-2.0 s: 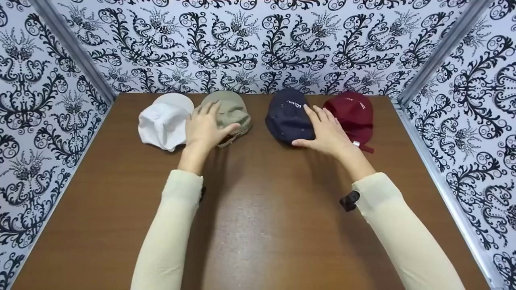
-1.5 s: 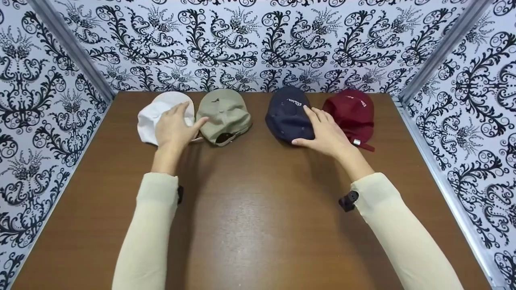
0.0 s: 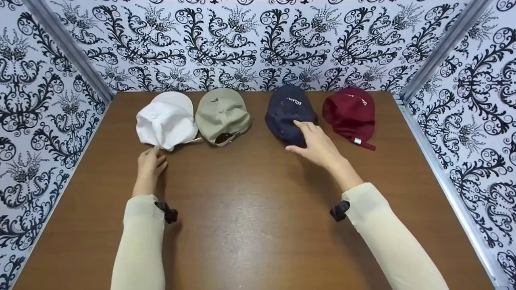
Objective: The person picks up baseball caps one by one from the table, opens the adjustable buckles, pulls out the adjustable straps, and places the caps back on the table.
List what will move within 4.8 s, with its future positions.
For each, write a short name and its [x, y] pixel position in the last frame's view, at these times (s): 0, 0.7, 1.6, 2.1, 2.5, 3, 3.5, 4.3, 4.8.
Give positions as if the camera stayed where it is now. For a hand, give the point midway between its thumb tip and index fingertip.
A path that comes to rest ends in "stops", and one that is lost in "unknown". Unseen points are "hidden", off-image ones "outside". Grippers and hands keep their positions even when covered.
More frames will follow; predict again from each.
white baseball cap: [166, 121] [166, 120] [165, 121] [166, 122] [170, 127] [174, 140] [175, 146] [179, 150] [179, 151]
left hand: [157, 149] [160, 148] [157, 146] [162, 140] [172, 141] [181, 155] [183, 162] [191, 170] [179, 169]
right hand: [291, 136] [282, 145] [273, 154] [267, 157] [257, 162] [243, 167] [228, 167] [211, 154] [213, 147]

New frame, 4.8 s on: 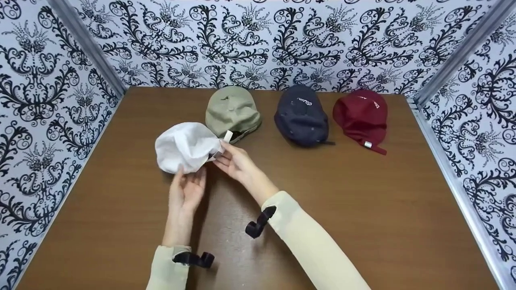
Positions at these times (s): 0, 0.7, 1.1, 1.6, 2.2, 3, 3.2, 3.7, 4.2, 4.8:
white baseball cap: [188, 147] [191, 132] [212, 140] [243, 129] [269, 128] [278, 131] [278, 131] [279, 129] [280, 131] [284, 131]
left hand: [188, 165] [167, 149] [177, 137] [212, 123] [239, 117] [254, 122] [256, 121] [260, 121] [271, 132] [296, 152]
right hand: [221, 144] [229, 130] [247, 123] [282, 115] [311, 116] [313, 119] [312, 117] [311, 115] stops

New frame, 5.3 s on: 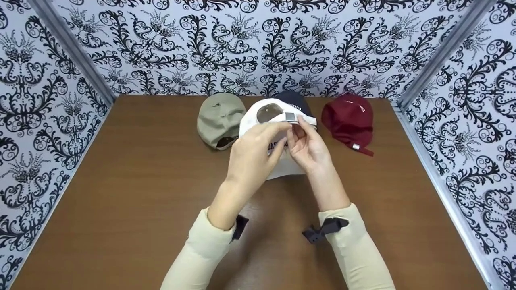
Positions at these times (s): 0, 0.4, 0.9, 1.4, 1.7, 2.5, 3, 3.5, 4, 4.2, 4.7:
left hand: [288, 135] [289, 122] [290, 123] [288, 123] [287, 122] [286, 124] [285, 125] [282, 125] [279, 123] [277, 123] [274, 132]
right hand: [299, 118] [298, 120] [295, 121] [293, 122] [293, 122] [294, 125] [292, 126] [291, 128] [293, 128] stops

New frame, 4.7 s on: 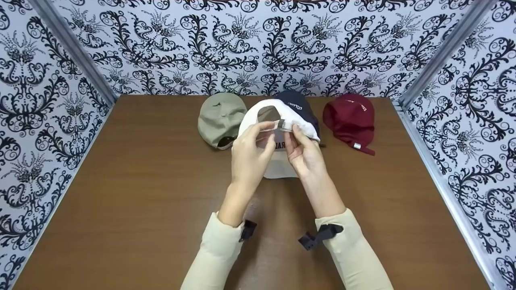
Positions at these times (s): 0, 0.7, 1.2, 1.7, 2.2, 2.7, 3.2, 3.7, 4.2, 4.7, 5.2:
left hand: [275, 132] [280, 147] [283, 142] [276, 136] [267, 126] [265, 125] [265, 125] [265, 125] [266, 125] stops
right hand: [297, 128] [297, 128] [296, 127] [296, 127] [296, 128] [298, 126] [311, 125] [307, 129] [304, 127] [299, 130] [296, 131]

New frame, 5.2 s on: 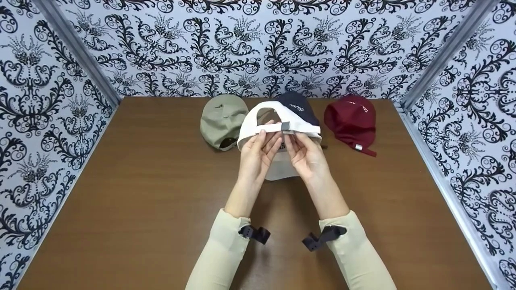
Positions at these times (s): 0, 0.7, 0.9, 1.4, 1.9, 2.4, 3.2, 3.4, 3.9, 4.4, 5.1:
left hand: [270, 129] [272, 128] [272, 129] [268, 129] [265, 129] [261, 129] [255, 129] [254, 129] [253, 129] stops

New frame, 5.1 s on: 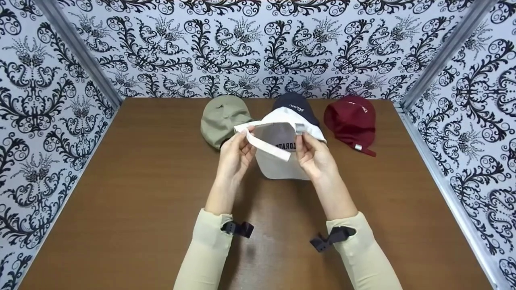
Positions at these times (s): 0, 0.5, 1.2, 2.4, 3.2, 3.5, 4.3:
white baseball cap: [281, 142] [282, 142] [279, 144] [241, 145] [217, 169] [210, 172] hidden
left hand: [250, 132] [254, 140] [248, 139] [208, 146] [180, 178] [174, 188] unknown
right hand: [306, 135] [305, 133] [301, 138] [276, 164] [256, 180] [249, 176] [250, 168]

